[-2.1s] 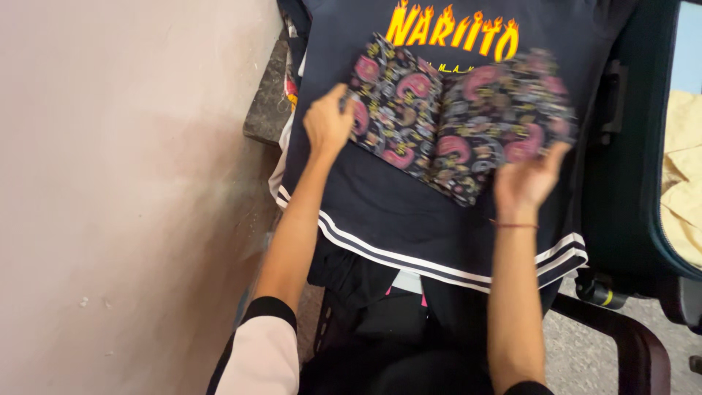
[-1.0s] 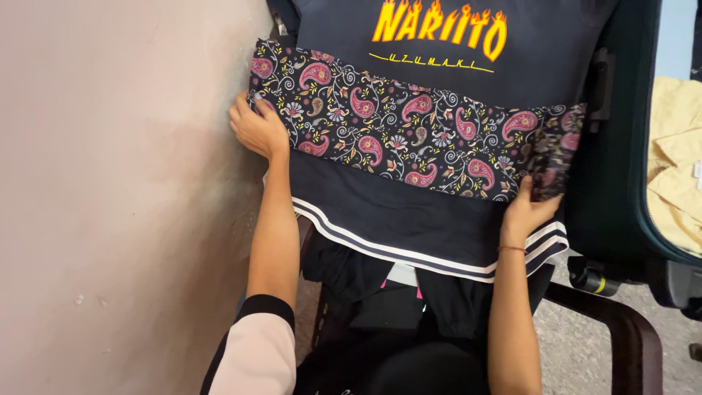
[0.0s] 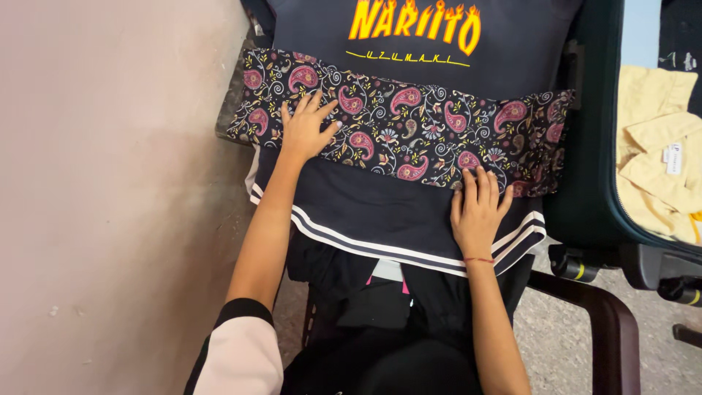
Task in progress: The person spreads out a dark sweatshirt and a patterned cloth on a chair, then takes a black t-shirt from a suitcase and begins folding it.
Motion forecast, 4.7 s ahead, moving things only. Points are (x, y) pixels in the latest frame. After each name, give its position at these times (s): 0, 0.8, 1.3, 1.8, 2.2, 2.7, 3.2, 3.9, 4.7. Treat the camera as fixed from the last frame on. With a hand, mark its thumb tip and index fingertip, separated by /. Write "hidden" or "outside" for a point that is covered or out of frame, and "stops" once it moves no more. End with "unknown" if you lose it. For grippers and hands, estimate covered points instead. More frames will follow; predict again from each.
black and pink paisley garment: (406, 126) (407, 129) (394, 130) (400, 150) (410, 148) (405, 149) (395, 156) (399, 200) (402, 195)
left hand: (339, 125)/(335, 102) (333, 122)/(335, 104) (328, 118)/(329, 90) (312, 117)/(320, 104) (281, 120)/(281, 108) (290, 109)/(305, 83) (269, 173)/(260, 166) (278, 224)/(267, 205) (333, 204)/(338, 182)
right hand: (459, 191)/(467, 171) (514, 119)/(515, 100) (503, 161)/(497, 150) (468, 240)/(470, 229) (476, 237)/(475, 227) (476, 236)/(475, 225) (512, 254)/(514, 249) (531, 300)/(523, 291) (468, 249)/(477, 229)

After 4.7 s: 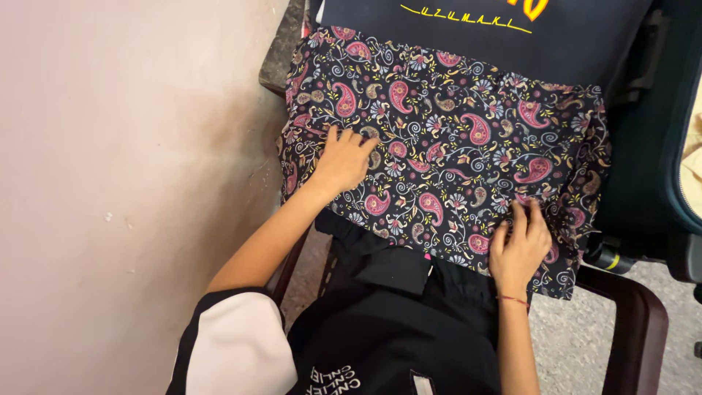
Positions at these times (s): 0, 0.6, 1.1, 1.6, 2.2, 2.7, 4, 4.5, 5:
black and pink paisley garment: (441, 159) (449, 162) (438, 192) (427, 191) (425, 193) (427, 191) (424, 177) (425, 164) (438, 114)
left hand: (368, 161)/(375, 139) (344, 174)/(344, 160) (313, 290)/(309, 252) (392, 191)/(391, 169) (382, 189)/(384, 168) (381, 189)/(385, 168) (328, 59)/(312, 34) (312, 39)/(310, 31) outside
right hand: (504, 222)/(517, 202) (544, 274)/(559, 273) (537, 323)/(530, 296) (466, 216)/(482, 198) (467, 213)/(482, 196) (468, 212)/(482, 197) (530, 126)/(545, 110) (570, 97)/(585, 88) (612, 20)/outside

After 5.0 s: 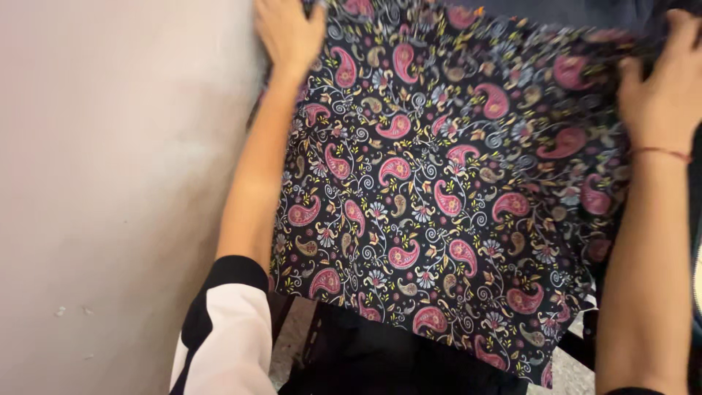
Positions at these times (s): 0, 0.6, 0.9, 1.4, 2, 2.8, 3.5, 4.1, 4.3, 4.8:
left hand: (323, 6)/outside (402, 147)/(414, 134) (400, 131)/(399, 124) (278, 65)/(227, 65) (348, 113)/(324, 78) (422, 179)/(414, 128) (421, 182)/(425, 132) stops
right hand: (636, 83)/(666, 47) (478, 169)/(484, 160) (483, 169)/(487, 160) (479, 170)/(483, 162) (480, 174)/(484, 165) (483, 184)/(483, 175) (474, 138)/(491, 115) outside (682, 137)/outside (495, 191)/(519, 169)

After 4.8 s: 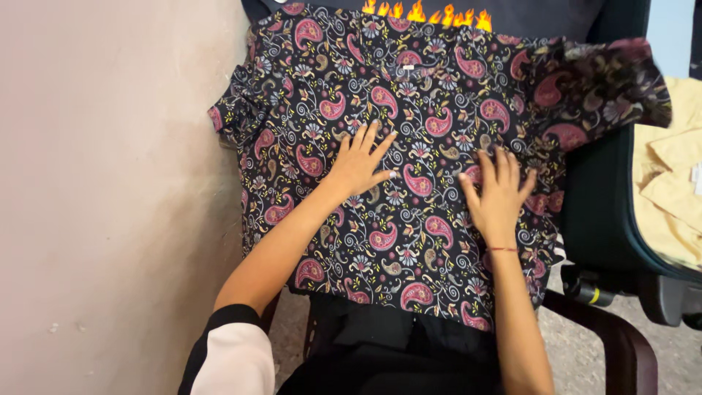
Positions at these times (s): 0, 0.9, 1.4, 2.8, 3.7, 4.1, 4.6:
black and pink paisley garment: (400, 170) (402, 167) (403, 174) (402, 173) (403, 172) (410, 167) (402, 215)
left hand: (393, 174)/(393, 132) (336, 126)/(327, 102) (323, 124)/(322, 116) (343, 228)/(344, 211) (345, 234)/(309, 215) (306, 240)/(317, 220) (317, 272)/(320, 255)
right hand: (461, 177)/(480, 154) (468, 176)/(484, 160) (476, 197)/(497, 169) (449, 209)/(458, 184) (450, 314)/(469, 275) (459, 307)/(470, 284) (483, 371)/(476, 331)

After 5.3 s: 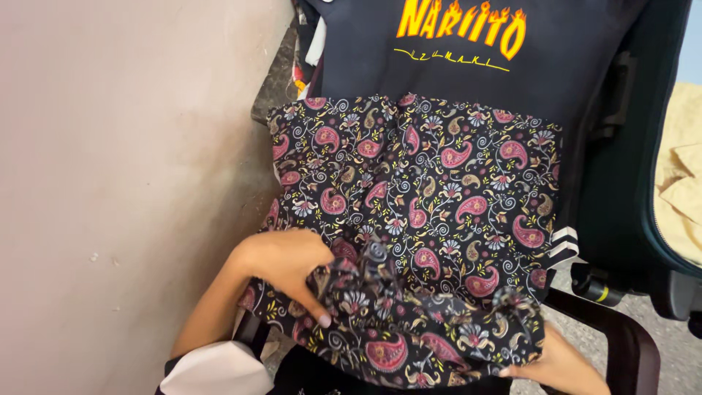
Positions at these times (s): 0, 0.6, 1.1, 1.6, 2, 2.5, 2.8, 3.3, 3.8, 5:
black and pink paisley garment: (411, 236) (418, 210) (425, 130) (427, 130) (425, 139) (424, 132) (423, 135) (426, 134) (452, 142) (433, 144)
left hand: (321, 324)/(304, 270) (360, 71)/(327, 67) (420, 12)/outside (343, 161)/(325, 114) (303, 152)/(282, 135) (280, 144)/(289, 152) (297, 172)/(302, 167) (265, 203)/(274, 198) (244, 141)/(255, 146) (273, 162)/(278, 162)
right hand: (508, 368)/(507, 312) (545, 126)/(584, 139) (539, 48)/outside (505, 212)/(547, 181) (526, 276)/(548, 264) (457, 269)/(463, 261) (467, 274)/(488, 267) (510, 295)/(531, 289) (651, 285)/(660, 266) (522, 265)/(523, 256)

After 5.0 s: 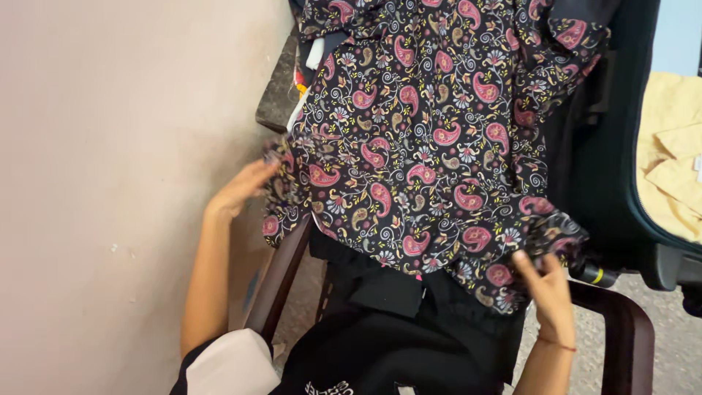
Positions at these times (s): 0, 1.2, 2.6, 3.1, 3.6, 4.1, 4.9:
black and pink paisley garment: (426, 143) (420, 147) (414, 154) (417, 155) (423, 164) (423, 171) (415, 171)
left hand: (275, 166)/(279, 167) (295, 191)/(296, 193) (357, 214)/(358, 183) (354, 200)/(354, 192) (382, 249)/(383, 240) (384, 292)/(386, 292) (301, 105)/(298, 104)
right hand: (518, 255)/(519, 247) (504, 267)/(531, 246) (473, 232)/(489, 213) (480, 237)/(496, 217) (526, 266)/(543, 251) (461, 278)/(459, 256) (494, 207)/(512, 181)

